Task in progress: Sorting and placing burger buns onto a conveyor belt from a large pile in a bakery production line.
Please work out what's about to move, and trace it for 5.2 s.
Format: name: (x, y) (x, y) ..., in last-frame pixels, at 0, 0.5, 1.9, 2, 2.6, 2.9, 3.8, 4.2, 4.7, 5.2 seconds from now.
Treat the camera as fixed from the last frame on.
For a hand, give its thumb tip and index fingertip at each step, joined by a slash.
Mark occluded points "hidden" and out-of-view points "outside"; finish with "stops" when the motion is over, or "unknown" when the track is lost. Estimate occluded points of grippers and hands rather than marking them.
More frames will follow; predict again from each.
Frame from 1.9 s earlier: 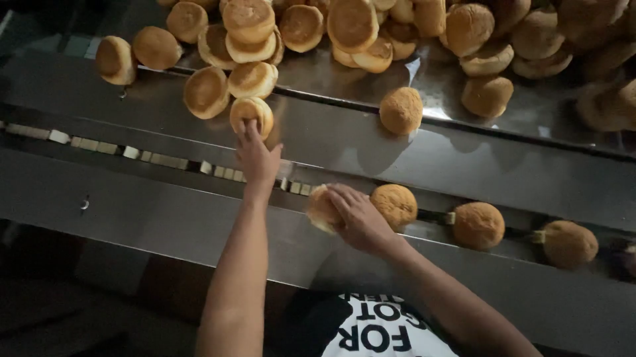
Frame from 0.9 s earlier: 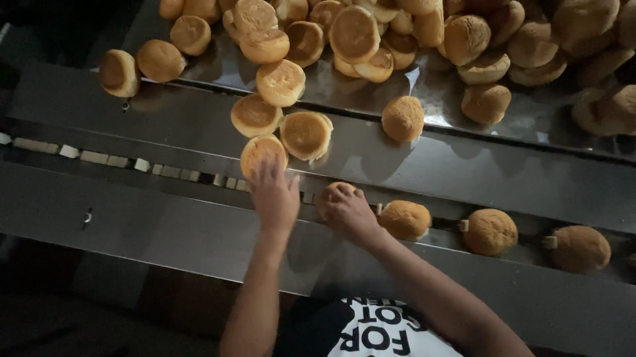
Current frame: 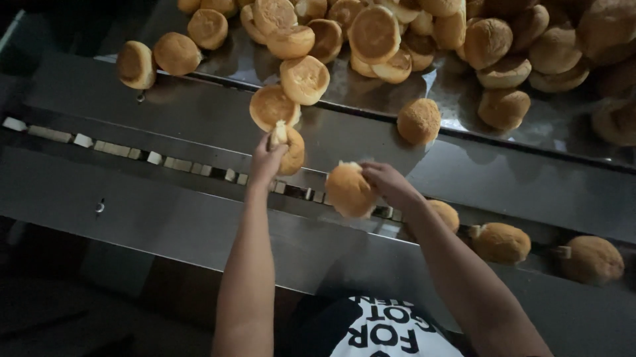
golden burger bun: (288, 149) (305, 191) (517, 237) (517, 237) (517, 237) (517, 237) hidden hidden hidden hidden
golden burger bun: (350, 189) (368, 208) (621, 260) (621, 260) hidden hidden hidden hidden hidden hidden
golden burger bun: (304, 79) (304, 79) (360, 203) (359, 200) (434, 218) stops
golden burger bun: hidden hidden (322, 153) (322, 153) (374, 183) (382, 206) (567, 175) stops
golden burger bun: hidden hidden (303, 178) (301, 189) (316, 211) (269, 189) (298, 176) (577, 146) stops
golden burger bun: hidden hidden (230, 165) (230, 165) (230, 165) (230, 165) (380, 196) (405, 198) (429, 203) outside
golden burger bun: hidden hidden (342, 86) (342, 86) (342, 86) (342, 86) (342, 86) (342, 86) (360, 111) (423, 150)
golden burger bun: hidden hidden hidden hidden hidden hidden (345, 64) (345, 64) (345, 64) (401, 106)
left hand: (291, 147)/(275, 131) (291, 186)/(281, 176) (266, 167)/(272, 176) (271, 176)/(274, 183) (287, 198)/(282, 198) (222, 194)/(229, 185) (269, 186)/(264, 187) (297, 184)/(296, 174) (339, 157)/(324, 134) (375, 171)/(362, 147)
right hand: (358, 171)/(350, 166) (381, 195)/(380, 193) (343, 215)/(334, 209) (342, 216)/(339, 204) (361, 185)/(361, 161) (361, 232)/(355, 217) (360, 227)/(361, 191) (403, 186)/(397, 195) (410, 199)/(420, 182) (409, 175)/(423, 156)

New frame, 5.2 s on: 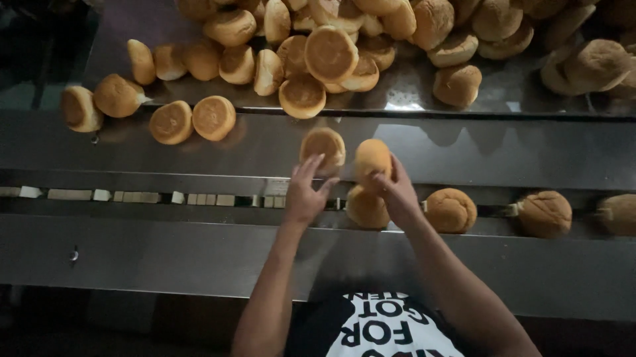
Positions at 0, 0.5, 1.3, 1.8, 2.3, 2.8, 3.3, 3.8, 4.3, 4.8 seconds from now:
golden burger bun: (373, 162) (367, 190) outside outside outside outside outside outside hidden hidden
golden burger bun: (323, 149) (312, 132) (580, 207) (580, 207) (580, 207) (580, 207) (580, 207) (580, 207) (580, 207) hidden
golden burger bun: (302, 95) (302, 95) (302, 95) (299, 99) (266, 198) (310, 205) (310, 205) (387, 201) (519, 183) (519, 183)
golden burger bun: (331, 54) (331, 54) (331, 54) (337, 58) (402, 149) (379, 213) (302, 204) (335, 188) outside outside
golden burger bun: hidden hidden hidden hidden (411, 110) (399, 183) (422, 209) (603, 193) stops
golden burger bun: hidden hidden hidden (380, 76) (380, 76) (380, 76) (380, 76) (380, 76) (380, 79) (380, 121)
golden burger bun: hidden hidden hidden hidden (326, 92) (326, 92) (326, 92) (326, 92) (325, 83) (326, 110)
left hand: (339, 179)/(323, 156) (306, 153)/(291, 140) (301, 135)/(286, 109) (302, 121)/(288, 99) (255, 199)/(255, 203) (386, 227)/(352, 185) (287, 214)/(258, 190) (305, 189)/(290, 172) (345, 103)/(346, 68) (342, 112)/(331, 97)
right hand: (374, 175)/(387, 150) (370, 219)/(376, 169) (357, 127)/(359, 84) (354, 94)/(353, 51) (398, 142)/(393, 131) (394, 204)/(384, 200) (433, 209)/(435, 203) (392, 217)/(396, 202) (384, 109)/(390, 75) (391, 125)/(392, 118)

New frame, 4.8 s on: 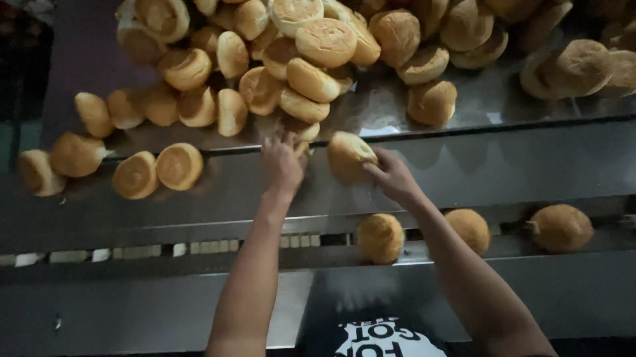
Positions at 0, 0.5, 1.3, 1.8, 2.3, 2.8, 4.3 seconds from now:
golden burger bun: (351, 157) (346, 259) outside outside outside outside hidden
golden burger bun: (294, 147) (288, 243) (270, 248) (293, 240) (343, 245) stops
golden burger bun: hidden (305, 215) (348, 252) (372, 238) (416, 245) (416, 245) hidden
golden burger bun: hidden hidden (296, 171) (296, 171) (300, 175) (268, 238) (543, 244)
golden burger bun: hidden hidden (375, 145) (375, 145) (375, 145) (390, 171) (453, 237)
golden burger bun: hidden hidden hidden hidden hidden (345, 161) (425, 251)
left hand: (309, 152)/(296, 136) (273, 241)/(276, 223) (245, 259)/(255, 253) (273, 249)/(272, 239) (331, 191)/(331, 169) (253, 248)/(257, 238) (277, 203)/(257, 182)
right hand: (363, 162)/(364, 152) (359, 244)/(357, 244) (353, 249)/(356, 229) (373, 235)/(381, 221) (398, 204)/(409, 176) (384, 172)/(391, 161) (422, 213)/(424, 188)

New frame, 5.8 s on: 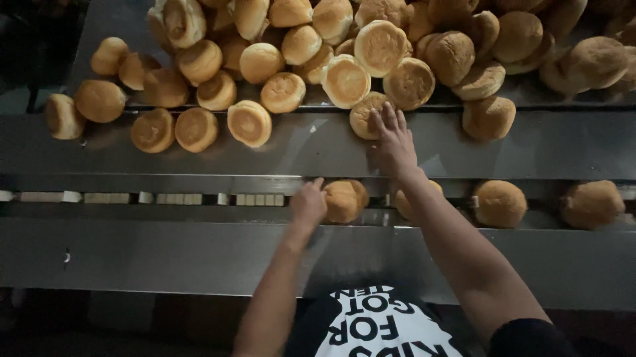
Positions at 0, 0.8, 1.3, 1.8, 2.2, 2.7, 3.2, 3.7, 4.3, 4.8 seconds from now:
golden burger bun: (344, 200) (417, 199) (456, 199) (553, 199) (553, 199) (553, 199) (553, 199) hidden hidden hidden
golden burger bun: (370, 115) (326, 186) (544, 195) (544, 195) (544, 195) (544, 195) (544, 195) (544, 195) (544, 195) hidden
golden burger bun: (249, 123) (250, 118) (282, 150) (482, 196) stops
golden burger bun: (408, 83) (408, 83) (408, 83) (405, 117) (356, 174) (382, 191) (373, 199) (606, 170) stops
golden burger bun: (346, 80) (346, 80) (346, 80) (346, 80) (291, 179) (363, 179) (338, 215) (369, 231) (399, 188) (517, 166)
golden burger bun: (381, 48) (381, 48) (381, 48) (381, 48) (340, 150) (347, 133) (330, 166) (298, 181) (329, 184) (429, 178)
left hand: (324, 193)/(320, 180) (276, 149)/(247, 119) (266, 165)/(259, 147) (319, 195)/(318, 185) (318, 170)/(327, 135) (313, 151)/(281, 129) (293, 159)/(294, 154) (286, 177)/(287, 171) (326, 206)/(321, 181) (308, 161)/(289, 137)
right hand: (373, 149)/(373, 112) (335, 187)/(335, 192) (472, 179)/(484, 182) (383, 143)/(405, 106) (363, 193)/(345, 165) (380, 188)/(381, 200) (385, 198)/(392, 187) (357, 239)/(353, 197) (386, 202)/(404, 189) (463, 129)/(485, 107)

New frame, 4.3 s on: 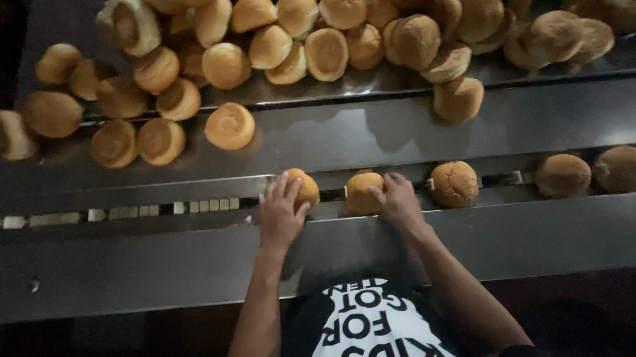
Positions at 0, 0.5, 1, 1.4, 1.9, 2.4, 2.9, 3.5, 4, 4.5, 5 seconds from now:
golden burger bun: (365, 193) (476, 165) (476, 165) (476, 165) (476, 165) (476, 165) (476, 165) hidden hidden hidden hidden
golden burger bun: (298, 190) (398, 176) (398, 176) (398, 176) (398, 176) (398, 176) (398, 176) (398, 176) hidden hidden hidden
golden burger bun: (458, 99) (447, 99) (324, 181) (320, 183) (504, 151) (504, 151) (504, 151) (504, 151) (504, 151) (504, 151) hidden
golden burger bun: (230, 126) (230, 126) (232, 133) (256, 196) (433, 168) stops
golden burger bun: (447, 61) (447, 61) (447, 61) (447, 61) (416, 73) (291, 169) (291, 194) (358, 177) stops
golden burger bun: (161, 141) (161, 141) (161, 141) (161, 141) (161, 141) (167, 151) (206, 151) (323, 177) (314, 194) (353, 188) (498, 154)
golden burger bun: (178, 99) (178, 99) (178, 99) (178, 99) (178, 99) (178, 99) (178, 99) (206, 110) (232, 159) (293, 191) (296, 150)
left hand: (307, 204)/(299, 179) (284, 161)/(262, 138) (244, 151)/(223, 138) (252, 201)/(242, 200) (217, 143)/(185, 123) (201, 147)/(196, 133) (223, 161)/(207, 137) (260, 127)/(227, 96) (244, 171)/(232, 149) (298, 201)/(298, 184) (299, 178)/(300, 162)
right hand: (366, 194)/(384, 179) (436, 114)/(455, 91) (336, 203)/(315, 177) (329, 214)/(318, 186) (418, 105)/(426, 72) (307, 188)/(306, 182) (314, 192)/(314, 181) (328, 203)/(337, 154) (314, 218)/(324, 177) (355, 211)/(371, 177) (395, 92)/(422, 66)

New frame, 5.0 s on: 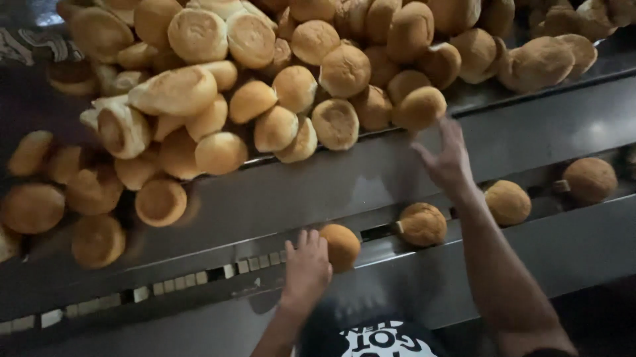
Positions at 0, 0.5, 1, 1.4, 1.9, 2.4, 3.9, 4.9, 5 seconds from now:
golden burger bun: (338, 247) (623, 267) (623, 267) (623, 267) (623, 267) (623, 267) hidden hidden hidden
golden burger bun: (420, 108) (431, 157) (393, 266) (442, 259) (442, 259) (442, 259) (442, 259) hidden hidden
golden burger bun: (275, 129) (316, 142) (332, 234) (379, 320) (338, 350) outside hidden hidden hidden
golden burger bun: (298, 141) (338, 154) (344, 200) (389, 280) (395, 274) (439, 265) (439, 265) hidden hidden
golden burger bun: (221, 153) (221, 153) (221, 153) (221, 153) (221, 153) (221, 153) (336, 295) (449, 266) (449, 266)
golden burger bun: hidden hidden hidden (342, 209) (342, 209) (342, 209) (338, 211) (340, 287) (342, 289)
golden burger bun: hidden hidden (293, 196) (293, 196) (293, 196) (293, 196) (293, 196) (252, 305) (249, 319)
left hand: (328, 262)/(324, 241) (347, 190)/(334, 154) (301, 238)/(290, 223) (326, 289)/(328, 282) (288, 303)/(275, 300) (347, 289)/(328, 280) (326, 308)/(306, 294) (238, 287)/(242, 277) (235, 299)/(236, 287)
right hand: (414, 146)/(434, 116) (410, 160)/(421, 137) (381, 268)/(388, 241) (401, 303)/(371, 271) (390, 298)/(375, 262) (421, 239)/(436, 198) (365, 235)/(363, 197) (360, 303)/(347, 276) (365, 303)/(347, 281)

